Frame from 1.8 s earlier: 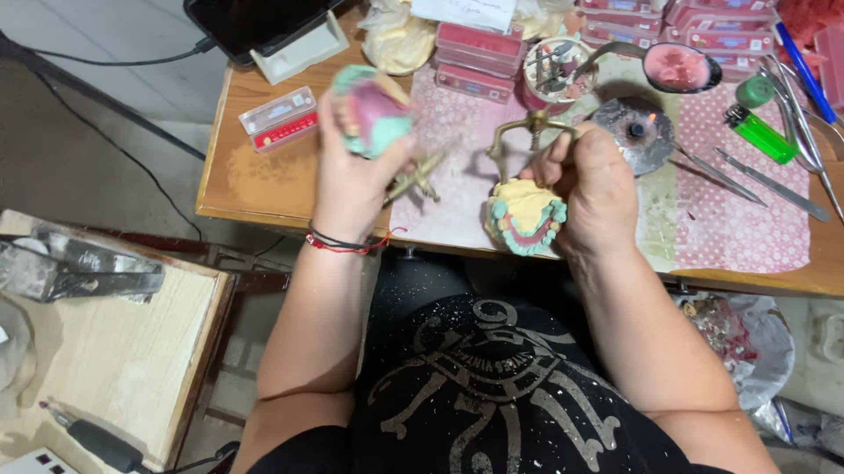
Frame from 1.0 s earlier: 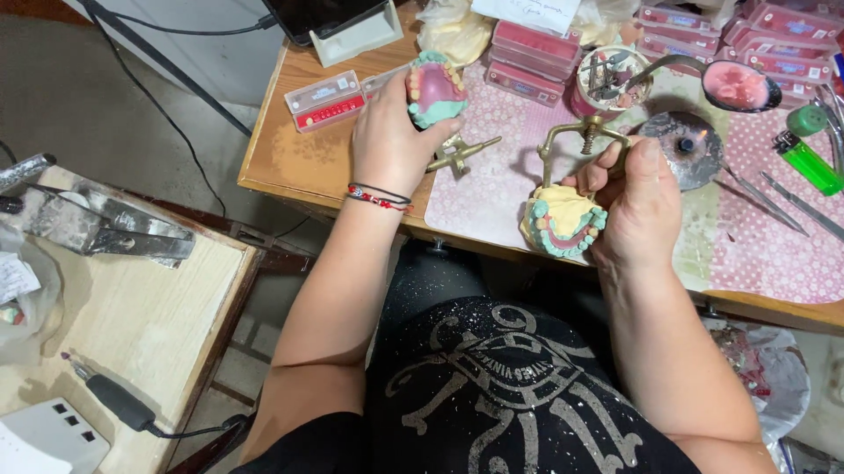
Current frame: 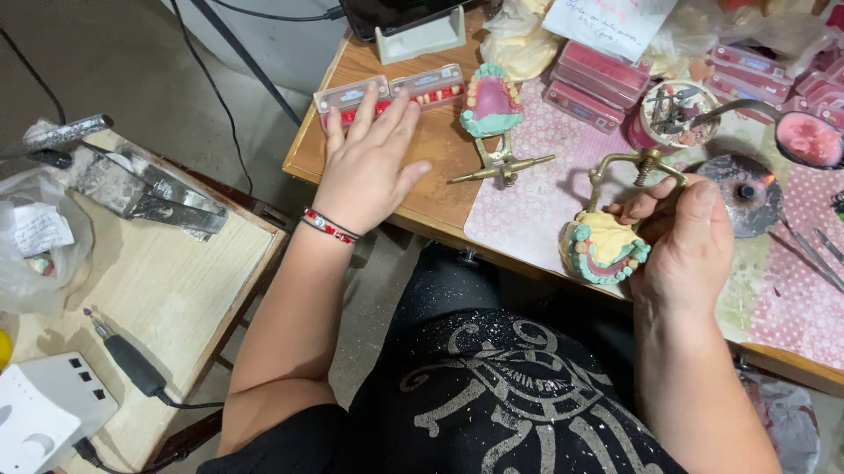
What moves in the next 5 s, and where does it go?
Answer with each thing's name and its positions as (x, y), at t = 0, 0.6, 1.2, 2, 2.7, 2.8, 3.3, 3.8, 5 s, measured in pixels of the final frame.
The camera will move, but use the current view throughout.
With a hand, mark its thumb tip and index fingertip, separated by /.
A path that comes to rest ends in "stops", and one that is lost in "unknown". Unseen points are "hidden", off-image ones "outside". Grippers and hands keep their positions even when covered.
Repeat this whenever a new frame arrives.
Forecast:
lower denture model on brass articulator frame: (605, 236) (587, 234) stops
clear plastic tooth case with red insert: (429, 87) (429, 87) (509, 79) (782, 294) outside outside outside outside hidden
clear plastic tooth case with red insert: hidden hidden (764, 56) (764, 56) (764, 56) (764, 56) (786, 51) (810, 45) (400, 180)
left hand: (430, 166)/(416, 103) (412, 130)/(397, 88) (453, 119)/(447, 124) (676, 305)/(704, 259) (774, 264)/(736, 243) (770, 219)/(750, 180) (708, 59)/(714, 54) (766, 41)/(806, 2) (402, 194)/(393, 174)
right hand: (705, 184)/(666, 196) (659, 175)/(623, 174) (675, 253)/(670, 227) (676, 319)/(702, 262) (748, 288)/(761, 280) (820, 292)/outside outside outside (435, 222)/(422, 180)

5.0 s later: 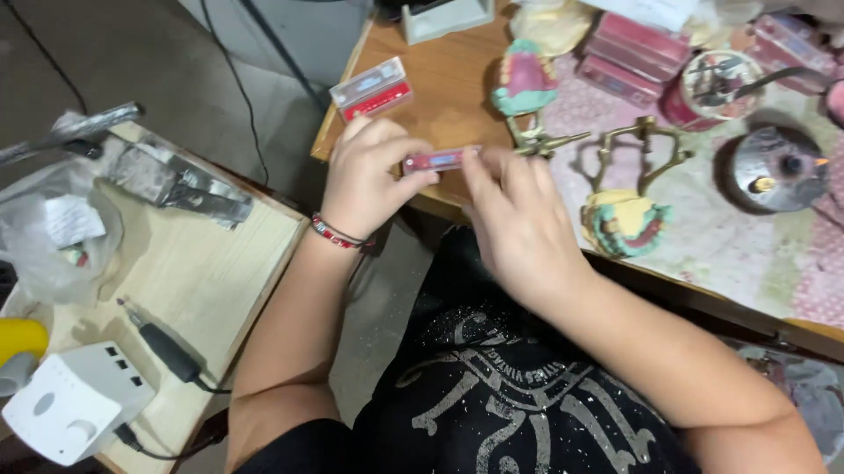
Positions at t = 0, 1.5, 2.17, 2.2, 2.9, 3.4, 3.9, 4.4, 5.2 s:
clear plastic tooth case with red insert: (439, 161) (402, 151) (425, 139) (426, 138) (451, 125) (451, 125) (451, 125) (426, 130) (428, 134)
left hand: (437, 175)/(429, 155) (407, 173)/(399, 139) (344, 101)/(342, 84) (344, 102)/(343, 88) (346, 108)/(355, 100) (363, 128)/(359, 119) (358, 123)/(355, 117) (409, 157)/(406, 153) (396, 147)/(401, 151)
right hand: (475, 202)/(465, 158) (413, 169)/(401, 142) (355, 176)/(368, 102) (353, 176)/(368, 100) (355, 182)/(375, 109) (361, 177)/(376, 105) (430, 176)/(420, 130) (443, 185)/(433, 146) (449, 197)/(435, 147)

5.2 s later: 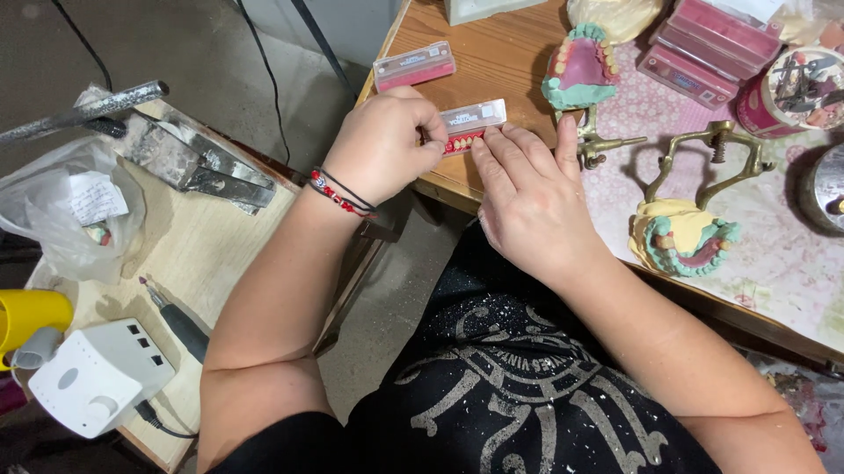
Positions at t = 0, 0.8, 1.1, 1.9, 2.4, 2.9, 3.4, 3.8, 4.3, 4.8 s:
clear plastic tooth case with red insert: (414, 67) (414, 67) (414, 67) (414, 67) (414, 67) (414, 67) (414, 67) (415, 65) (646, 220) outside
clear plastic tooth case with red insert: (467, 128) (459, 131) (447, 143) (451, 145) (563, 265) outside outside outside stops
left hand: (432, 141)/(437, 145) (435, 146)/(445, 114) (440, 173)/(448, 124) (441, 166)/(435, 163) (538, 277)/(532, 249) (761, 272)/(795, 237) (459, 90)/(452, 71) (424, 99)/(395, 45) (608, 230)/(610, 180) (767, 369)/(808, 364)
right hand: (487, 198)/(476, 144) (487, 193)/(473, 146) (480, 161)/(468, 115) (467, 150)/(477, 152) (623, 280)/(619, 254) outside outside outside (776, 358)/(777, 288) outside

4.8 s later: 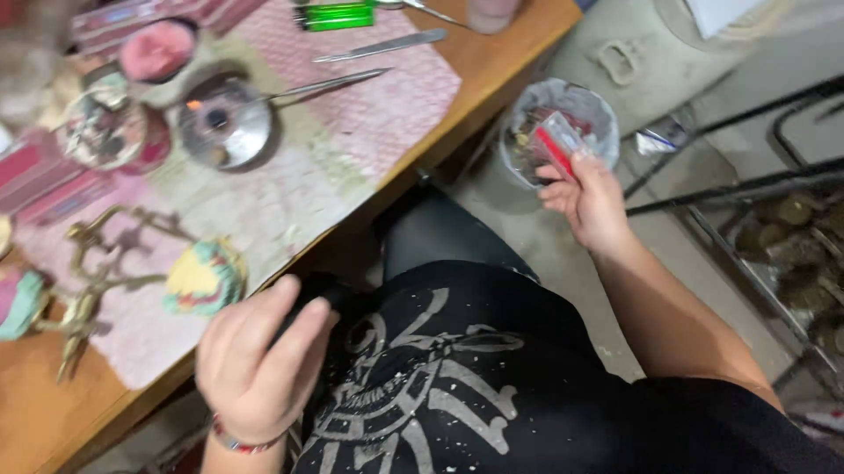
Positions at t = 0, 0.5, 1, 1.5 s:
upper denture model on brass articulator arm: (16, 303) (16, 303) (16, 303) outside
lower denture model on brass articulator frame: (194, 274) (194, 274) (194, 274) (149, 286)
left hand: (328, 317)/(319, 304) (70, 355)/(13, 354) (50, 319)/outside (28, 342)/outside
right hand: (567, 158)/(556, 155) (469, 211)/(494, 222) (275, 322)/(213, 205) (190, 341)/(118, 222)

